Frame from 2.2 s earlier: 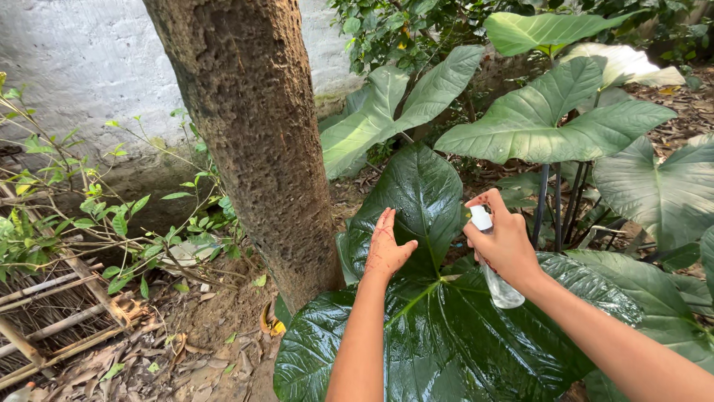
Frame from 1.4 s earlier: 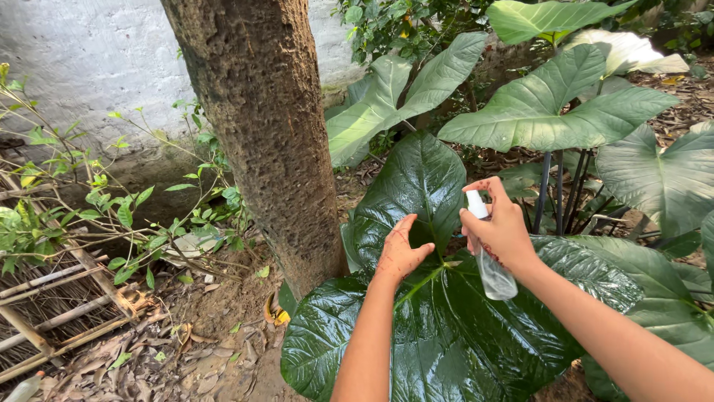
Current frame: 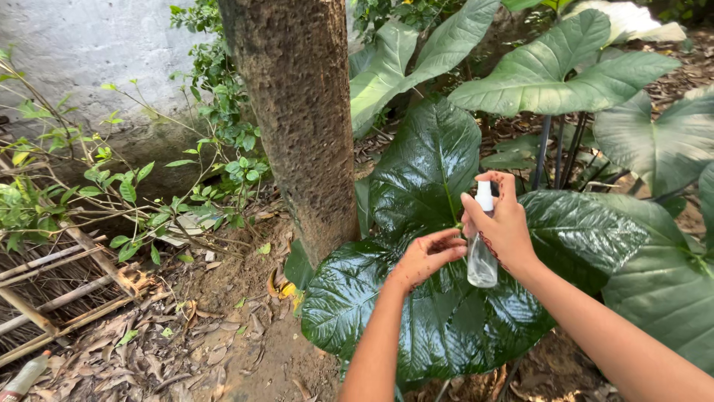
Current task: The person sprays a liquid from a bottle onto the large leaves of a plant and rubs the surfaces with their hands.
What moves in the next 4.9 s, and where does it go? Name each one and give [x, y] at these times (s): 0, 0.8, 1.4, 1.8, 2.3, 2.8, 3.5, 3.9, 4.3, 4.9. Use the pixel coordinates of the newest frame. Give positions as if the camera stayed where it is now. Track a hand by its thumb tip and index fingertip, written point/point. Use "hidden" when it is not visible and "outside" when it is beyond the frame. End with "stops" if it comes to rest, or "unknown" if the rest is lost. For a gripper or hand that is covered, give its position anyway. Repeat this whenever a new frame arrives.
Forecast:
clear spray bottle: [482, 237] [476, 291] [500, 346] [461, 368] [461, 387] outside outside outside outside outside
large glossy elephant ear leaf: [444, 257] [444, 257] [444, 257] [433, 249] [433, 268] [441, 281] [448, 299] stops
left hand: [461, 252]/[461, 231] [422, 304]/[402, 279] [399, 348]/[365, 331] [398, 346]/[380, 330] [409, 367]/[386, 349] [420, 385]/[392, 368] outside/[396, 383] stops
right hand: [465, 198]/[481, 183] [453, 280]/[503, 230] [472, 332]/[501, 281] [441, 356]/[464, 323] [445, 374]/[461, 352] outside/[477, 395] outside outside outside outside

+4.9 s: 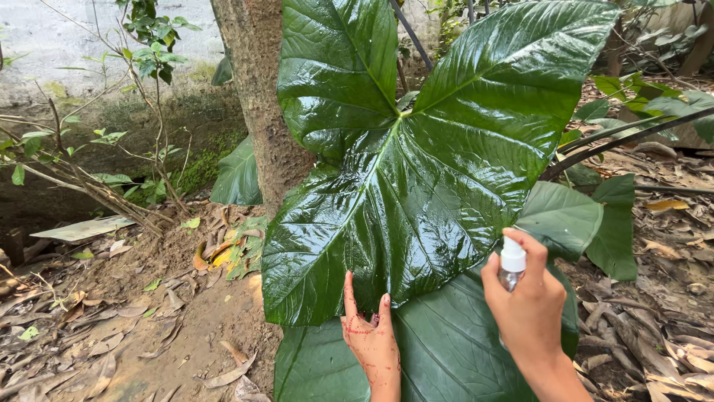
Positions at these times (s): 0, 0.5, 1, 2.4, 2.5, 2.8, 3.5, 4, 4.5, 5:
clear spray bottle: [511, 286] [508, 289] [510, 293] [525, 257] [525, 261] [522, 265] [520, 277] [516, 280] [505, 268] [501, 270]
right hand: [491, 258]/[515, 232] [487, 262]/[515, 239] [488, 263]/[514, 240] [500, 186]/[497, 236] [498, 189]/[497, 238] [500, 194]/[498, 243] [494, 208]/[494, 254] [497, 206]/[488, 246] [482, 194]/[480, 243] [468, 200]/[474, 248]

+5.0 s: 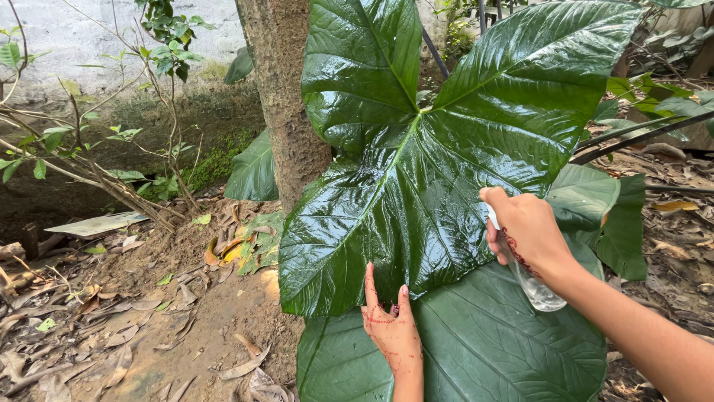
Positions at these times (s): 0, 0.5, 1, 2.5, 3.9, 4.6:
clear spray bottle: [520, 259] [518, 253] [511, 250] [506, 246] [507, 243] [492, 244]
right hand: [487, 192]/[493, 239] [487, 184]/[492, 232] [497, 177]/[487, 217] [476, 198]/[483, 183] [482, 182]/[491, 187] [501, 167]/[472, 208]

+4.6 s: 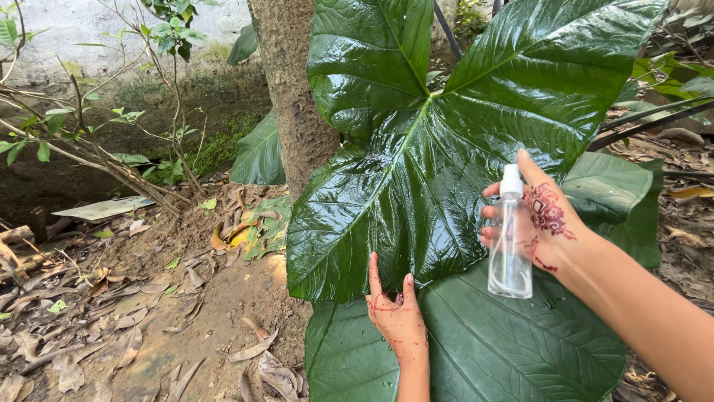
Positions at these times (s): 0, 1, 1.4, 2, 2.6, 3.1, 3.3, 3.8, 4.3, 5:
clear spray bottle: [511, 234] [530, 251] [529, 246] [520, 243] [518, 246] [518, 252] [508, 256] [507, 260] [513, 263] [516, 264]
right hand: [524, 152]/[490, 196] [508, 175]/[505, 221] [514, 170]/[505, 215] [506, 167]/[497, 208] [506, 171]/[499, 210] [501, 179]/[486, 202] [478, 184]/[483, 227] [479, 186]/[480, 225] [490, 187]/[490, 227] [492, 189]/[491, 229]

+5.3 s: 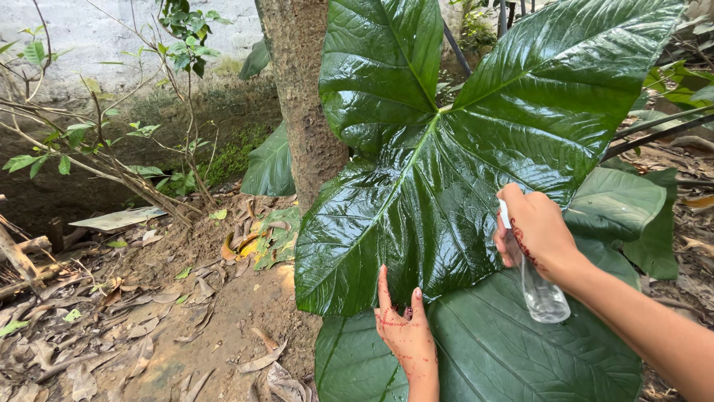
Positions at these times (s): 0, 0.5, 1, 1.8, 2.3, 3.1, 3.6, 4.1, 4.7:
clear spray bottle: [531, 265] [533, 269] [530, 273] [498, 250] [507, 248] [521, 249] stops
right hand: [502, 191]/[502, 231] [506, 195]/[505, 233] [494, 200]/[502, 241] [490, 219]/[505, 203] [508, 191]/[501, 178] [497, 203]/[504, 184] [495, 195]/[503, 187] [495, 206]/[503, 189] [491, 201]/[499, 185]

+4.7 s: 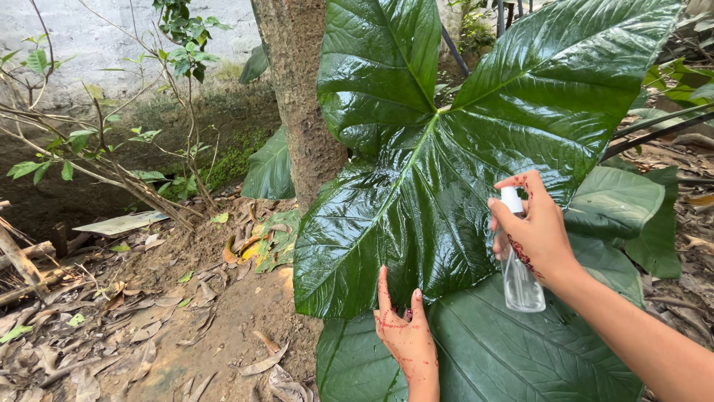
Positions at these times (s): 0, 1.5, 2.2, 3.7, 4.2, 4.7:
clear spray bottle: [518, 251] [501, 270] [496, 250] [501, 250] [499, 250] [506, 246]
right hand: [490, 202]/[498, 186] [466, 228]/[471, 208] [484, 203]/[496, 189] [473, 215]/[482, 186] [473, 212]/[480, 185] [478, 209]/[486, 182]

